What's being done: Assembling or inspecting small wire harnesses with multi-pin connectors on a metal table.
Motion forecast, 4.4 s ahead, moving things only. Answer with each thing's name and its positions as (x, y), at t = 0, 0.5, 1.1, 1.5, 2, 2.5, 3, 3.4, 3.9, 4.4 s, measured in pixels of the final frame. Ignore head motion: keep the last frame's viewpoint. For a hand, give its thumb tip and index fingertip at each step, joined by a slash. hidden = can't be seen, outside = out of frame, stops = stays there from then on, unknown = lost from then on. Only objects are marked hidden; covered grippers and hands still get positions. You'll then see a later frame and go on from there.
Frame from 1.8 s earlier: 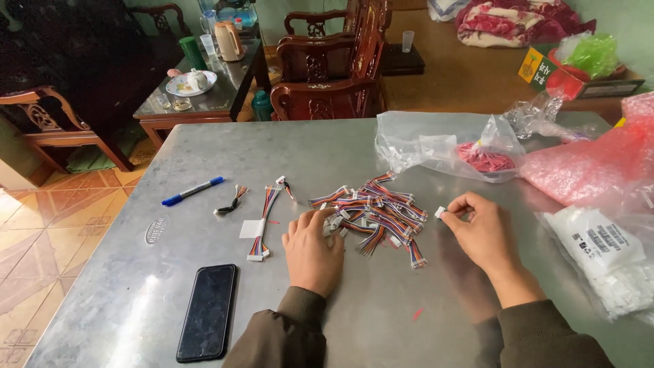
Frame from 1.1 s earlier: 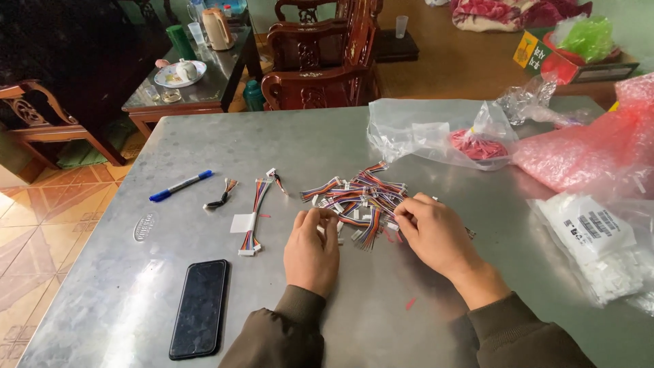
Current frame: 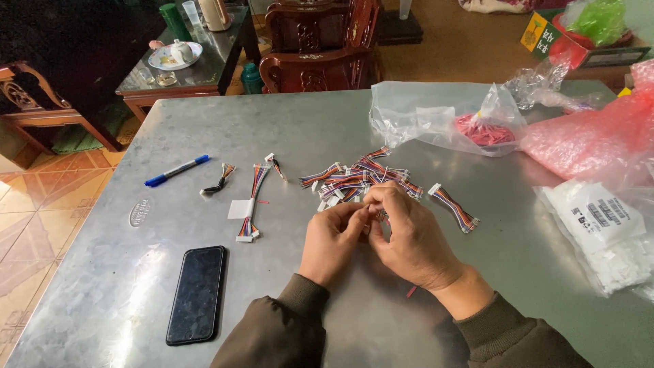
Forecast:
multicolored wire harness: (374, 212) (386, 199) (394, 202) (373, 199) (388, 198) (400, 197) (391, 197) (394, 198) (384, 199) (383, 203)
small white connector housing: hidden hidden hidden hidden hidden hidden (351, 209) (360, 206) stops
left hand: (364, 212)/(371, 207) (367, 220)/(373, 221) (385, 232)/(387, 241) (370, 216)/(375, 224) (373, 221)/(378, 226) (338, 233)/(338, 227) (354, 215)/(353, 209) (363, 209)/(357, 202) (359, 207)/(363, 193) (362, 208)/(367, 198)
right hand: (370, 217)/(369, 207) (378, 202)/(376, 202) (380, 200)/(382, 204) (377, 198)/(385, 218) (376, 194)/(378, 192) (386, 197)/(388, 198) (383, 207)/(385, 205) (380, 209)/(387, 208) (373, 218)/(380, 212) (369, 218)/(378, 214)

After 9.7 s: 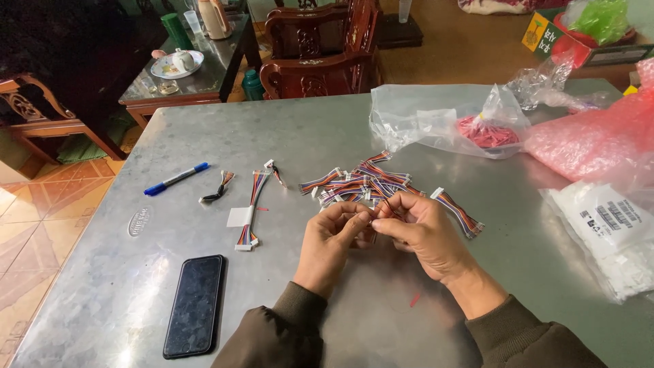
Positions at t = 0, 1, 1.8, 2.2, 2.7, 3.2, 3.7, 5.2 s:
multicolored wire harness: (386, 206) (388, 206) (390, 204) (389, 204) (386, 208) (377, 212) (384, 208) (376, 220)

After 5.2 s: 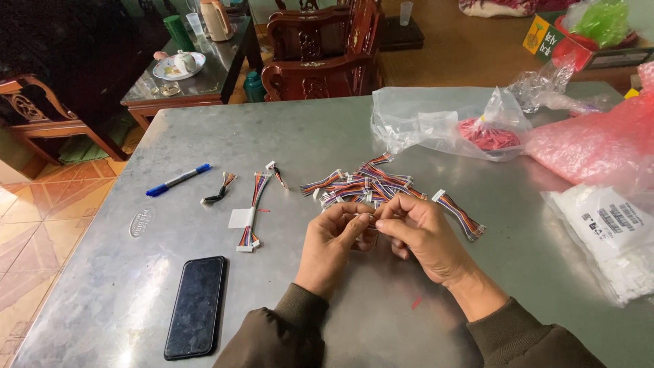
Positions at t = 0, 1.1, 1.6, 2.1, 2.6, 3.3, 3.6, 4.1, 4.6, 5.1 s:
multicolored wire harness: (377, 222) (376, 226) (379, 226) (381, 220) (382, 219) (379, 219) (376, 225) (377, 225) (378, 216) (455, 214)
small white connector housing: (371, 218) (372, 218) (372, 217) (371, 219) (370, 219) (366, 220) (368, 221) (372, 221) (372, 219) (438, 193)
left hand: (368, 216)/(373, 211) (370, 217)/(373, 214) (367, 216)/(374, 216) (369, 221)/(375, 211) (367, 224)/(372, 211) (369, 224)/(371, 215) (368, 225)/(372, 216) (369, 224)/(375, 214) (368, 223)/(375, 213) (351, 217)/(360, 206)
right hand: (375, 224)/(380, 227) (375, 216)/(377, 224) (380, 217)/(375, 223) (379, 219)/(387, 219) (379, 224)/(387, 222) (372, 226)/(379, 225) (378, 226)/(387, 224) (381, 230)/(388, 230) (376, 227)/(382, 226) (447, 196)/(455, 203)

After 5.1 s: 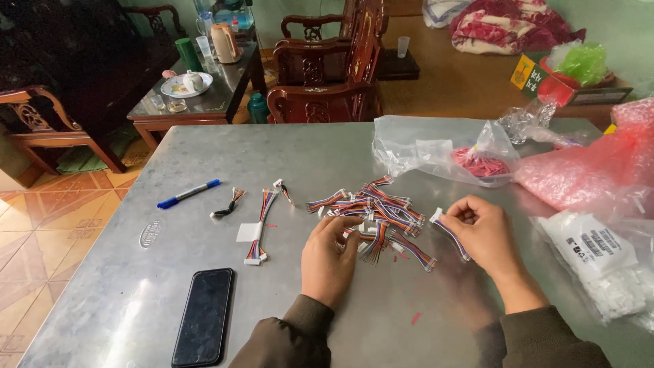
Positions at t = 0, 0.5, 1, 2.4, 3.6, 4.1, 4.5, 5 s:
multicolored wire harness: (413, 250) (412, 249) (373, 221) (382, 234) (396, 225) (376, 216) (378, 222) (401, 226)
left hand: (354, 234)/(363, 224) (367, 246)/(369, 244) (372, 230)/(380, 249) (354, 235)/(359, 233) (392, 250)/(373, 241) (374, 238)/(379, 242) (368, 238)/(377, 243) (363, 249)/(362, 241)
right hand: (442, 218)/(451, 224) (405, 230)/(410, 220) (386, 236)/(384, 238) (389, 221)/(375, 223) (383, 226)/(389, 234) (379, 227)/(379, 234) (378, 226)/(379, 225) (387, 221)/(390, 222)

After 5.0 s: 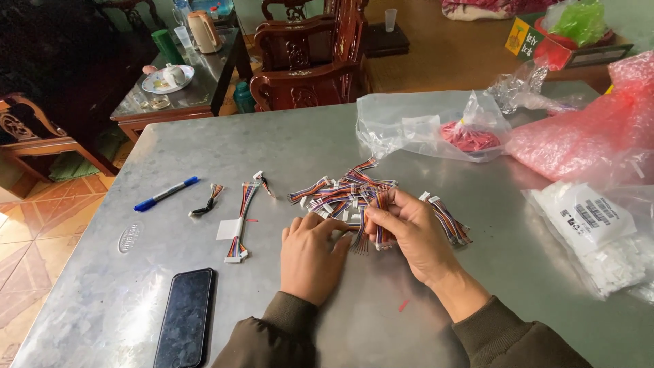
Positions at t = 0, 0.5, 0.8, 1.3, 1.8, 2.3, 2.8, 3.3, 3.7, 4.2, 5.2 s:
multicolored wire harness: (382, 213) (381, 207) (383, 209) (377, 216) (373, 221) (366, 218) (377, 213) (374, 215) stops
small white connector housing: hidden hidden (345, 218) (346, 217) (347, 220) (354, 221) stops
left hand: (346, 239)/(345, 231) (331, 235)/(327, 238) (345, 223)/(346, 213) (346, 222)/(348, 207) (346, 225)/(350, 214) (349, 222)/(354, 217) (353, 229)/(357, 212) (352, 230)/(357, 211) (351, 233)/(357, 216) (355, 223)/(359, 220) (353, 233)/(358, 214)
right hand: (366, 208)/(370, 209) (372, 222)/(375, 223) (366, 223)/(370, 222) (361, 229)/(362, 223) (354, 232)/(358, 228) (356, 229)/(359, 230) (362, 227)/(367, 226) (363, 230)/(366, 226) (361, 231)/(362, 228) (360, 228)/(366, 224) (362, 232)/(369, 229)

